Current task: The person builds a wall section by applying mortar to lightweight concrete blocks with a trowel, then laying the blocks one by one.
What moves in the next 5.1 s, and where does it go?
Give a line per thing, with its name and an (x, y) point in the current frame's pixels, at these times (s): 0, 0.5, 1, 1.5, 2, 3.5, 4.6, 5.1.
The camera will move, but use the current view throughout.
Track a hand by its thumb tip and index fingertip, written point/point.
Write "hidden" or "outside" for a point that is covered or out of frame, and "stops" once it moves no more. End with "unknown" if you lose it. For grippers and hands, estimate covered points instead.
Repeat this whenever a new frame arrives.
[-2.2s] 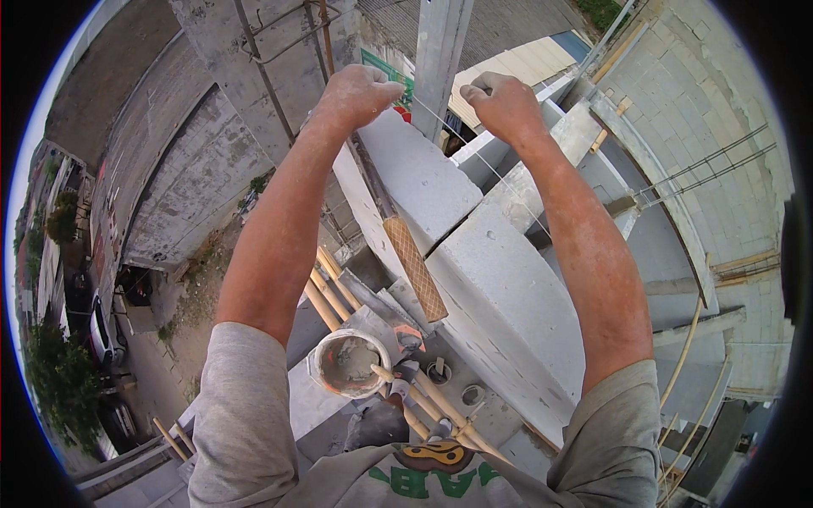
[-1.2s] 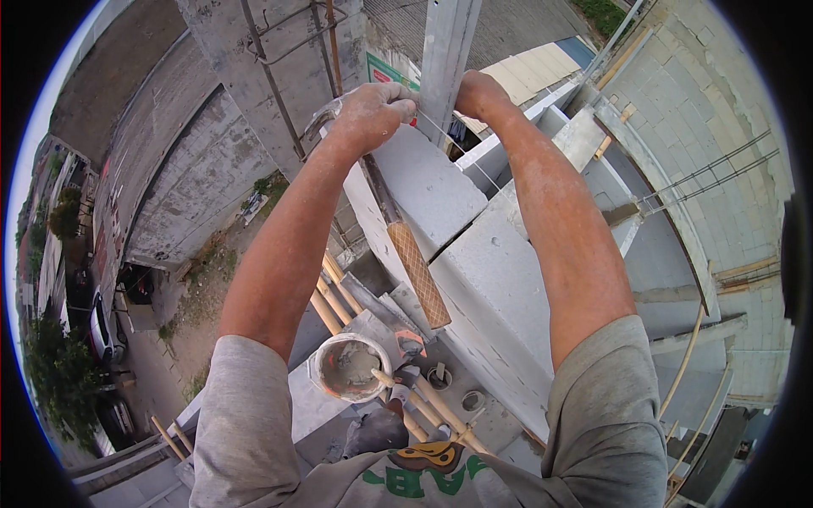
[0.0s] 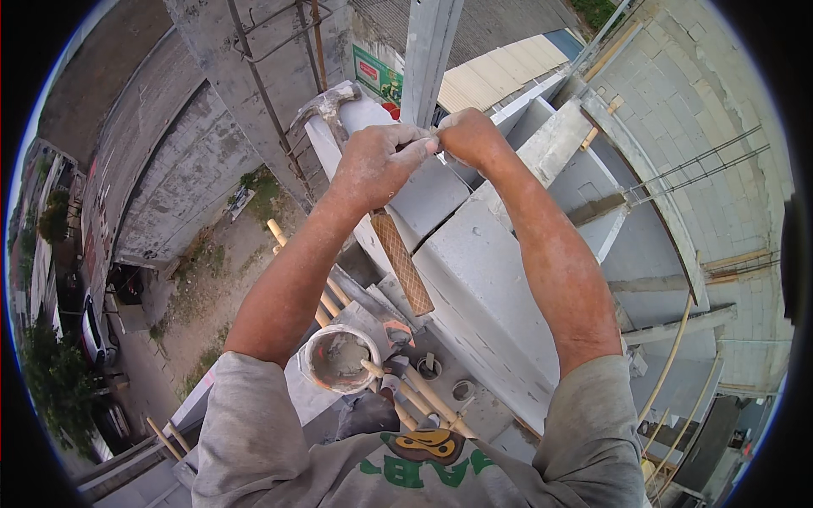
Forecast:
claw hammer with tan grip: (377, 213) (377, 213) (377, 213) (377, 213) (377, 213) (377, 213) (359, 180) (526, 326)
thin white string line: (433, 135) (383, 126) (390, 109) (399, 120) (621, 331) (629, 423) stops
left hand: (436, 151)/(423, 142) (350, 117)/(344, 124) (375, 94)/(369, 98) (387, 110)/(385, 90) (389, 110)/(394, 109) (420, 171)/(396, 133) (393, 200)/(382, 206) (532, 418)/(521, 401)
right hand: (439, 139)/(448, 140) (407, 131)/(434, 122) (403, 127)/(432, 122) (402, 126)/(428, 121) (399, 134)/(431, 112) (585, 471)/(595, 464) (596, 463)/(598, 458) (585, 472)/(594, 435)

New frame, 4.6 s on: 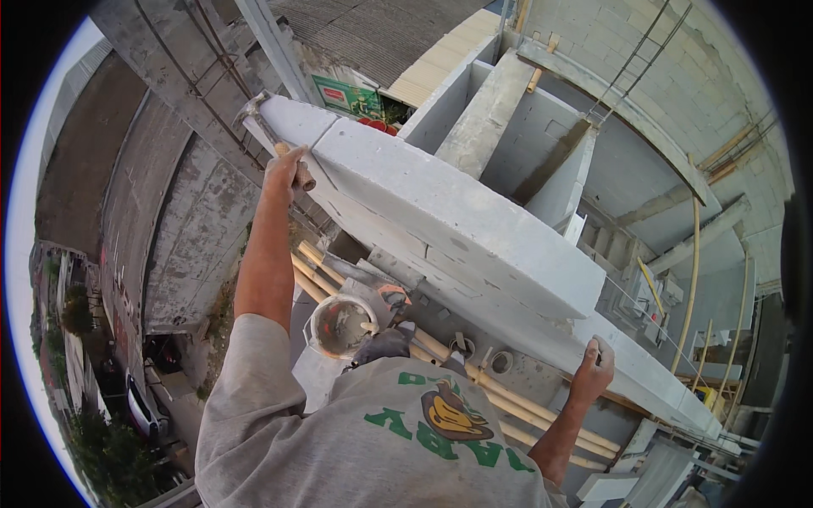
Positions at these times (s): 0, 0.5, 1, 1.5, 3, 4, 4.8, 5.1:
claw hammer with tan grip: (277, 145) (340, 153) (621, 402) (569, 377) (535, 369) (562, 408) (636, 327) (523, 280)
left hand: (296, 146)/(295, 155) (386, 225)/(378, 218) (498, 207)/(473, 168) (441, 197)/(382, 168) (439, 204)/(388, 173) (462, 206)/(422, 198) (345, 137)/(326, 120) (348, 137)/(329, 119)
right hand: (592, 344)/(595, 339) (495, 289)/(503, 256) (609, 393)/(612, 393) (557, 373)/(554, 377) (523, 372)/(521, 377) (556, 395)/(553, 399) (627, 326)/(613, 281) (511, 300)/(523, 309)

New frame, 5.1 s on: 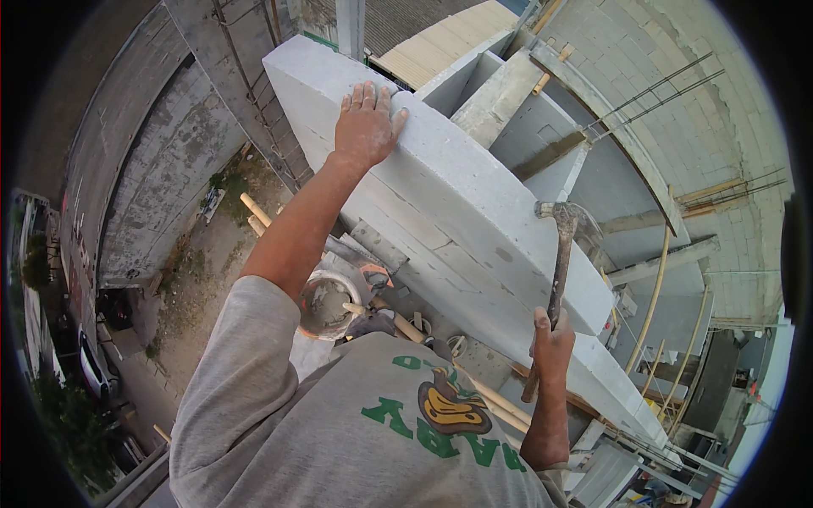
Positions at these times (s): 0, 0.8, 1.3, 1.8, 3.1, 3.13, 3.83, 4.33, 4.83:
claw hammer with tan grip: (556, 298) (523, 242) (501, 227) (646, 228) (409, 141) (410, 137) (561, 318) (629, 353) (578, 326)
left hand: (402, 113)/(381, 86) (404, 113)/(381, 88) (403, 114)/(380, 87) (401, 114)/(379, 88) (323, 81)/(305, 67) (322, 81)/(304, 66) (377, 98)/(367, 72) (506, 232)/(515, 212) (502, 224)/(510, 208)
right hand: (540, 313)/(546, 322) (516, 265)/(526, 280) (497, 251)/(515, 256) (580, 242)/(567, 233) (406, 156)/(427, 166) (408, 157)/(428, 168) (541, 329)/(549, 333) (614, 369)/(597, 369) (572, 340)/(574, 346)

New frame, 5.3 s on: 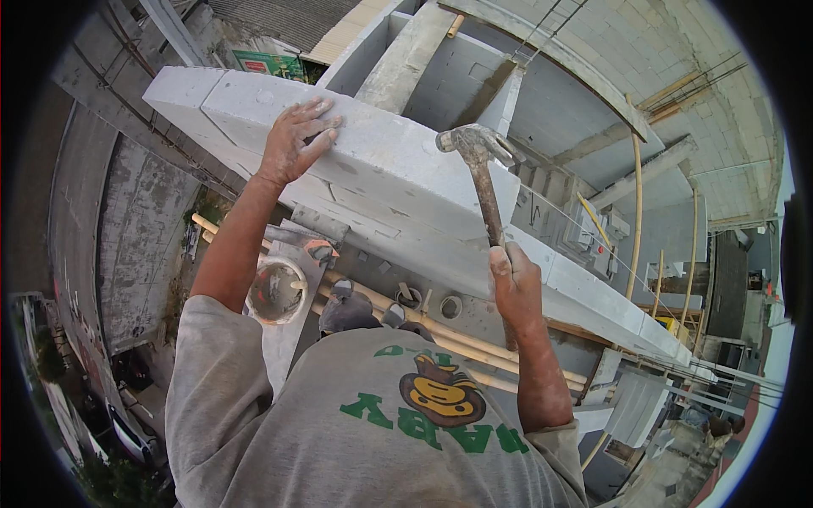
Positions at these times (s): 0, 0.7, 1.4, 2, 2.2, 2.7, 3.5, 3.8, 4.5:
claw hammer with tan grip: (494, 229) (481, 189) (425, 145) (310, 106) (290, 106) (304, 103) (304, 103) (310, 108) (270, 69)
left hand: (332, 135)/(339, 118) (333, 133)/(339, 116) (336, 148)/(339, 125) (274, 319)/(269, 318) (277, 314)/(273, 316) (267, 287)/(266, 287) (236, 227)/(232, 224) (186, 121)/(183, 112) (223, 108)/(221, 100)
right hand: (491, 252)/(497, 262) (480, 214)/(484, 233) (432, 164)/(457, 180) (316, 119)/(329, 101) (322, 139)/(325, 105) (349, 147)/(351, 88) (352, 150)/(355, 98) (360, 131)/(366, 104) (316, 105)/(337, 128)

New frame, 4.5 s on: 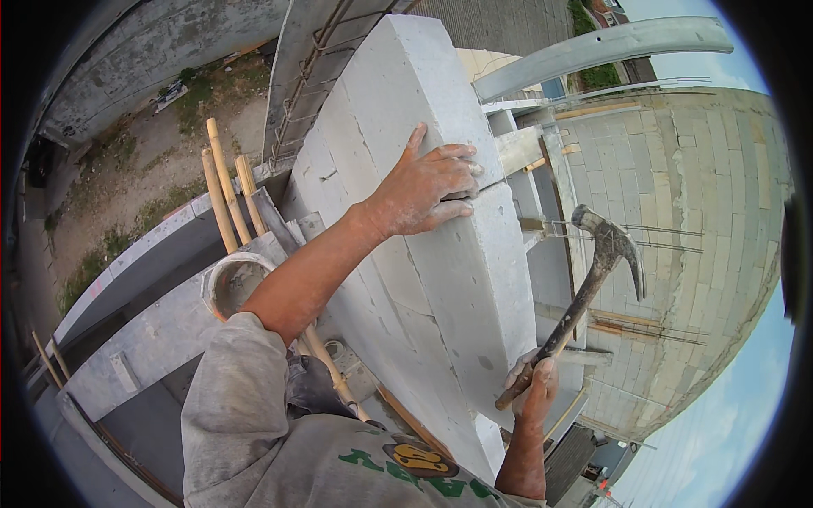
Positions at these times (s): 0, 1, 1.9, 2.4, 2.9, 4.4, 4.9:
claw hammer with tan grip: (568, 320) (513, 348) (488, 471) (450, 428) (448, 424) (497, 340) (496, 324)
left hand: (466, 211)/(470, 196) (463, 202)/(466, 194) (505, 318)/(517, 285) (506, 308)/(513, 266) (501, 296)/(509, 249) (503, 313)/(511, 267) (503, 317)/(512, 268)
right hand: (547, 362)/(525, 361) (512, 369)/(487, 377) (490, 458)/(482, 460) (452, 420)/(447, 421) (445, 424)/(439, 426) (498, 350)/(492, 343) (498, 340)/(489, 331)

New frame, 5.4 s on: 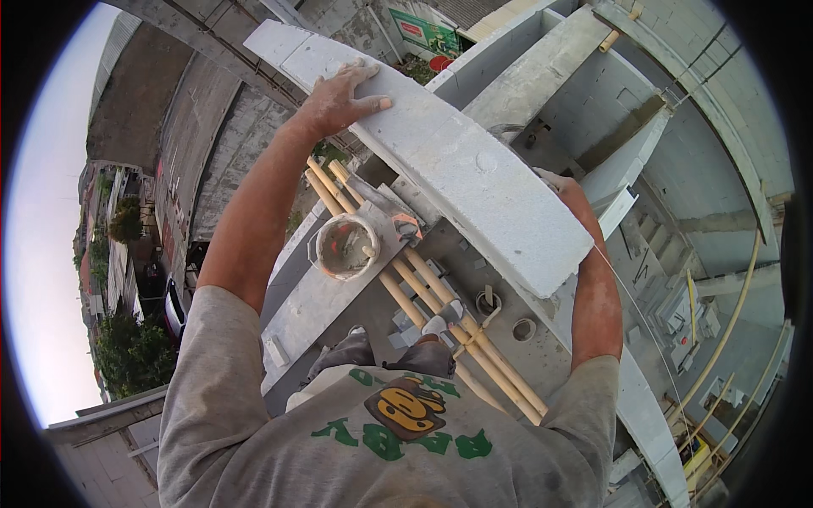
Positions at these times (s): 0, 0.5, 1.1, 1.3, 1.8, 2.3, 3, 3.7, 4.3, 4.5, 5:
claw hammer with tan grip: (521, 155) (572, 206) (591, 267) (581, 323) (604, 344) (541, 267) (512, 204) (415, 105) (370, 71) (378, 77) (380, 78)
left hand: (387, 106)/(369, 67) (389, 105)/(371, 68) (389, 98)/(374, 63) (394, 98)/(378, 63) (402, 103)/(388, 67) (409, 102)/(393, 67) (412, 106)/(396, 73) (315, 65)/(308, 51) (319, 70)/(312, 53) (319, 97)/(304, 74) (329, 261)/(329, 262)
right hand: (547, 179)/(543, 172) (580, 234)/(577, 221) (589, 283)/(592, 274) (573, 338)/(569, 339) (587, 376)/(578, 356) (531, 293)/(540, 302) (505, 233)/(514, 249) (410, 124)/(446, 146) (362, 78)/(394, 77) (376, 83)/(392, 70) (380, 93)/(388, 76)

